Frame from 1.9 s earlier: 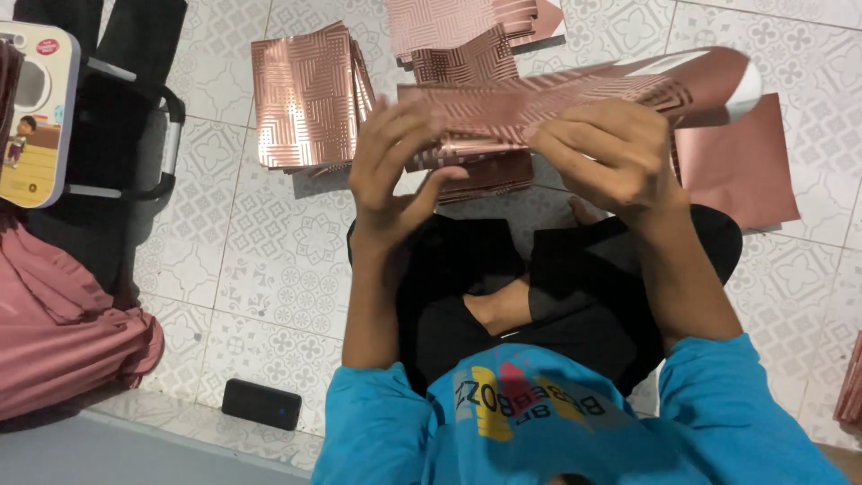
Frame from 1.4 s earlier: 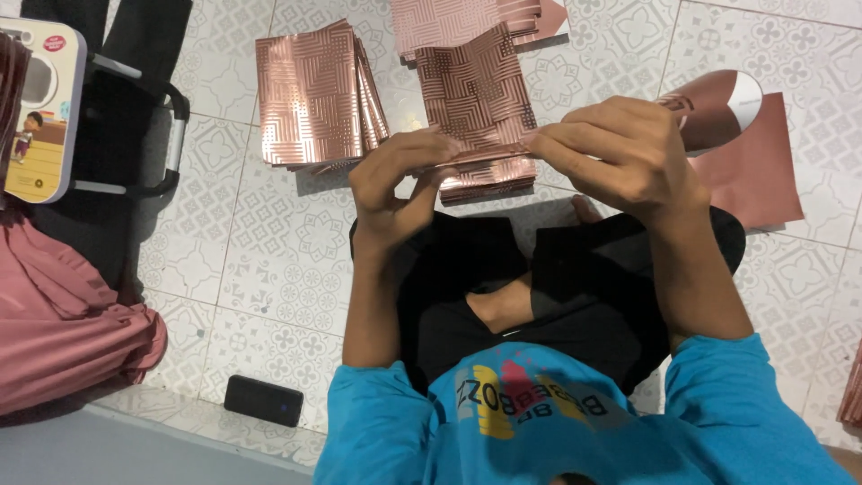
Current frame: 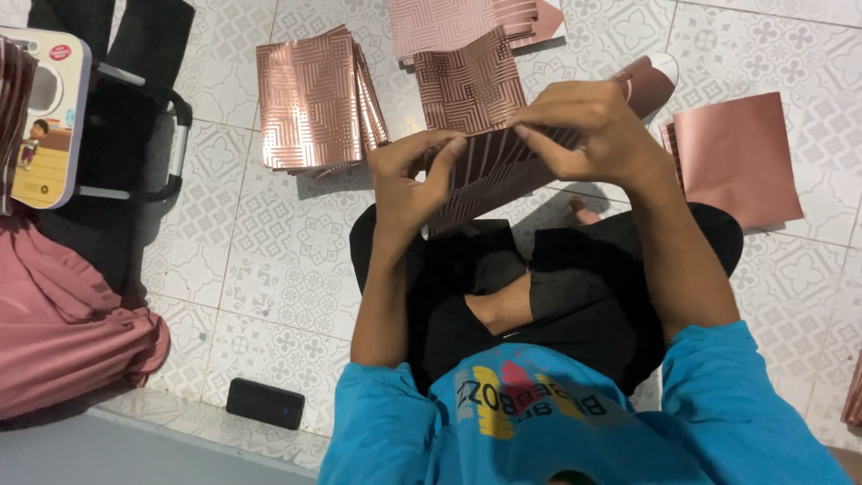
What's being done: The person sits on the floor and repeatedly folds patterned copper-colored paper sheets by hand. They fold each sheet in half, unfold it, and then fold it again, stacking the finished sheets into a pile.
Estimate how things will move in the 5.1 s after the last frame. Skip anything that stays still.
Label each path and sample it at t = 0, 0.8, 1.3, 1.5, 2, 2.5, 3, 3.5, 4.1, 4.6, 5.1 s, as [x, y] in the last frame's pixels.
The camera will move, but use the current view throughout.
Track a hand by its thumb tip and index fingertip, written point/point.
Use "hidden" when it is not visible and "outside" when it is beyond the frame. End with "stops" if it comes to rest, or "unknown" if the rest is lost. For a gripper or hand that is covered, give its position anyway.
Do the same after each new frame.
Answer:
patterned copper paper bag: [525, 159] [513, 157] [500, 168] [499, 163] [482, 168] [473, 161] [452, 161] [467, 134] [455, 108] [468, 118] [490, 94]
left hand: [461, 139]/[464, 136] [428, 135]/[457, 124] [398, 128]/[431, 127] [426, 118]/[402, 83] [468, 132]/[466, 130] [454, 134]/[458, 126] [422, 125]/[422, 130] [471, 117]/[471, 104] [401, 157]/[423, 142] [443, 178]/[438, 154] [438, 122]/[433, 112]
right hand: [515, 128]/[508, 123] [507, 125]/[504, 120] [532, 112]/[526, 112] [523, 115]/[508, 112] [508, 123]/[497, 116] [542, 107]/[530, 121] [581, 88]/[579, 101] [528, 131]/[531, 85] [573, 64]/[573, 31] [516, 106]/[518, 97] [539, 103]/[544, 100]

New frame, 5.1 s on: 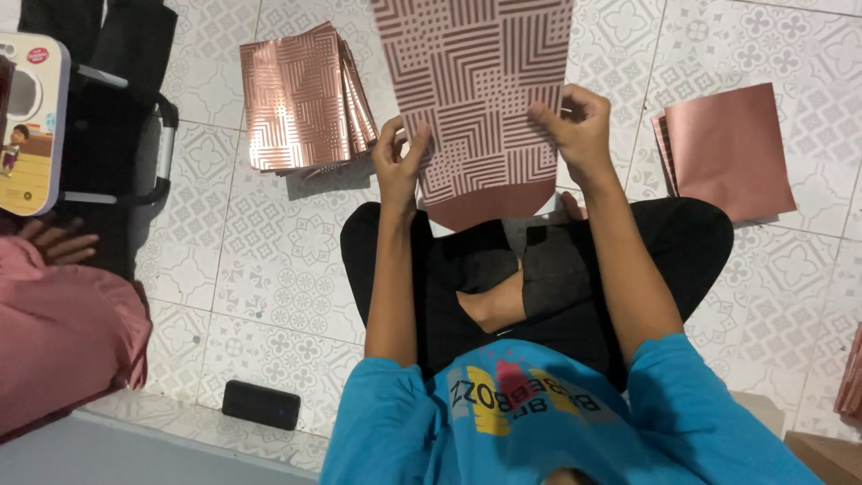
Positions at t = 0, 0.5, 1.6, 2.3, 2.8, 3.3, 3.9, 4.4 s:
patterned copper paper bag: [480, 97] [488, 99] [503, 108] [493, 129] [493, 145] [498, 146] [503, 151] [494, 139]
left hand: [426, 126]/[422, 115] [443, 121]/[439, 119] [463, 132]/[453, 109] [460, 139]/[453, 123] [453, 128]/[446, 109] [455, 116]/[451, 105] [455, 106]/[452, 97] [455, 88]/[455, 98]
right hand: [529, 106]/[535, 103] [521, 115]/[527, 96] [532, 115]/[542, 80] [526, 118]/[528, 108] [520, 126]/[526, 108] [531, 110]/[534, 98] [539, 91]/[564, 100] [547, 67]/[553, 68]

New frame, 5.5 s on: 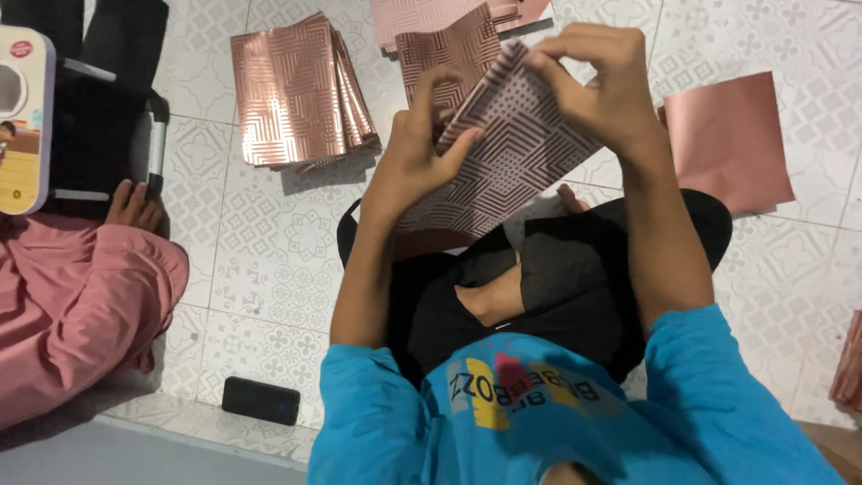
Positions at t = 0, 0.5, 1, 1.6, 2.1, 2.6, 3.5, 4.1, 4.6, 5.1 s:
patterned copper paper bag: [496, 155] [480, 121] [499, 116] [521, 109] [527, 135] [515, 147] [490, 124] [461, 90] [461, 91] [456, 122]
left hand: [477, 136]/[463, 82] [447, 145]/[445, 86] [470, 119]/[470, 60] [444, 135]/[430, 69] [452, 129]/[458, 123] [460, 95]/[452, 78] [381, 88]/[383, 114] [285, 153]/[338, 88] [417, 113]/[370, 92] [431, 134]/[446, 114]
right hand: [522, 54]/[521, 56] [504, 68]/outside [511, 73]/[513, 82] [550, 57]/[548, 66] [512, 114]/[501, 97] [468, 104]/[464, 95] [486, 122]/[522, 99] [518, 55]/[520, 35] [493, 98]/[513, 63] [499, 104]/[468, 66]

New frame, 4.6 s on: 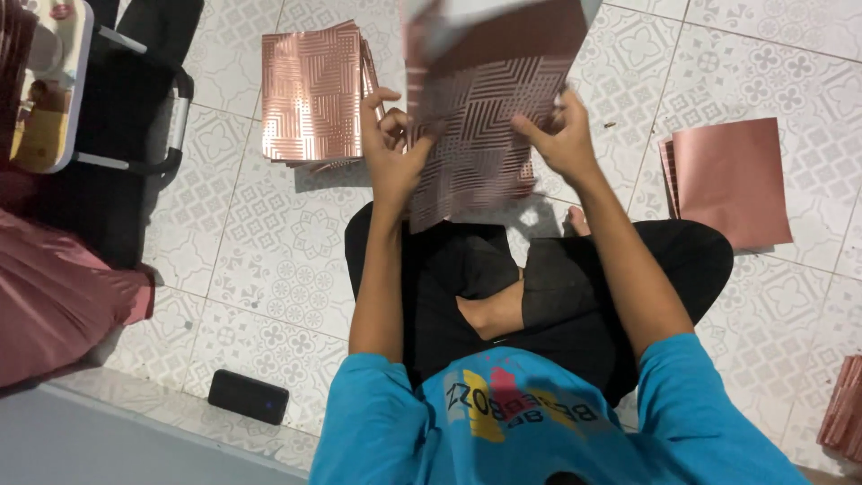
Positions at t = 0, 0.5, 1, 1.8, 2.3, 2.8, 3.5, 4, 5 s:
patterned copper paper bag: [485, 108] [479, 136] [480, 151] [477, 150] [488, 142] [526, 135] [530, 139] [534, 142] [539, 131]
left hand: [442, 124]/[399, 99] [453, 145]/[470, 127] [495, 133]/[482, 130] [484, 139]/[477, 140] [476, 122]/[489, 100] [480, 147]/[471, 151] [486, 141]/[495, 131] [490, 143]/[472, 120] [461, 76]/[418, 12]
right hand: [514, 118]/[535, 87] [522, 123]/[497, 84] [524, 123]/[535, 115] [522, 137]/[548, 122] [519, 84]/[523, 51] [585, 25]/[623, 49] [520, 120]/[527, 123] [528, 128]/[532, 114] [556, 93]/[559, 87]

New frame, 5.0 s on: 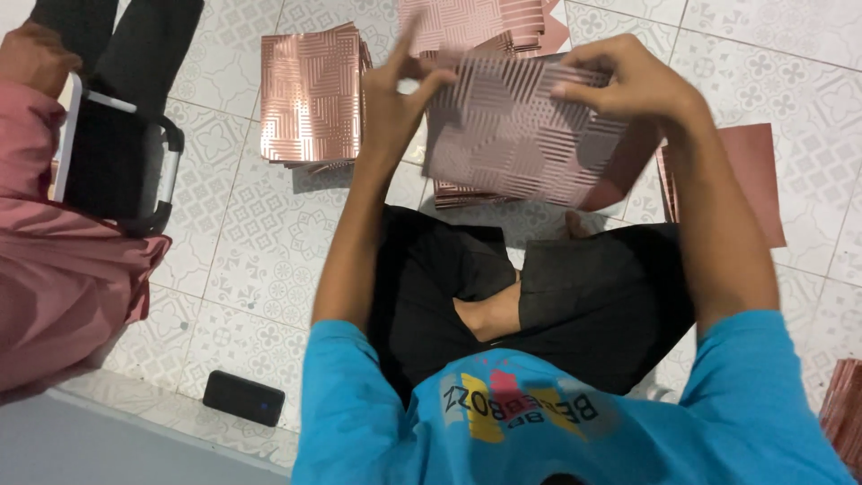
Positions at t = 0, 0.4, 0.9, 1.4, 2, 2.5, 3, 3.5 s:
patterned copper paper bag: [536, 132] [518, 64] [469, 60] [556, 41] [602, 52] [600, 39] [511, 74] [515, 106]
patterned copper paper bag: [473, 81] [473, 81] [473, 81] [473, 81] [494, 87] [443, 45] outside [410, 25]
left hand: [459, 77]/[416, 13] [412, 151]/[407, 80] [517, 110]/[455, 17] [435, 96]/[417, 75] [472, 161]/[454, 117] [379, 109]/[379, 94] [359, 83]/[354, 66] [406, 72]/[406, 51]
right hand: [553, 95]/[556, 89] [548, 69]/[530, 70] [488, 94]/[478, 70] [611, 22]/[582, 54] [653, 30]/[635, 54] outside/[669, 29] [509, 120]/[524, 136] [497, 64]/[497, 28]

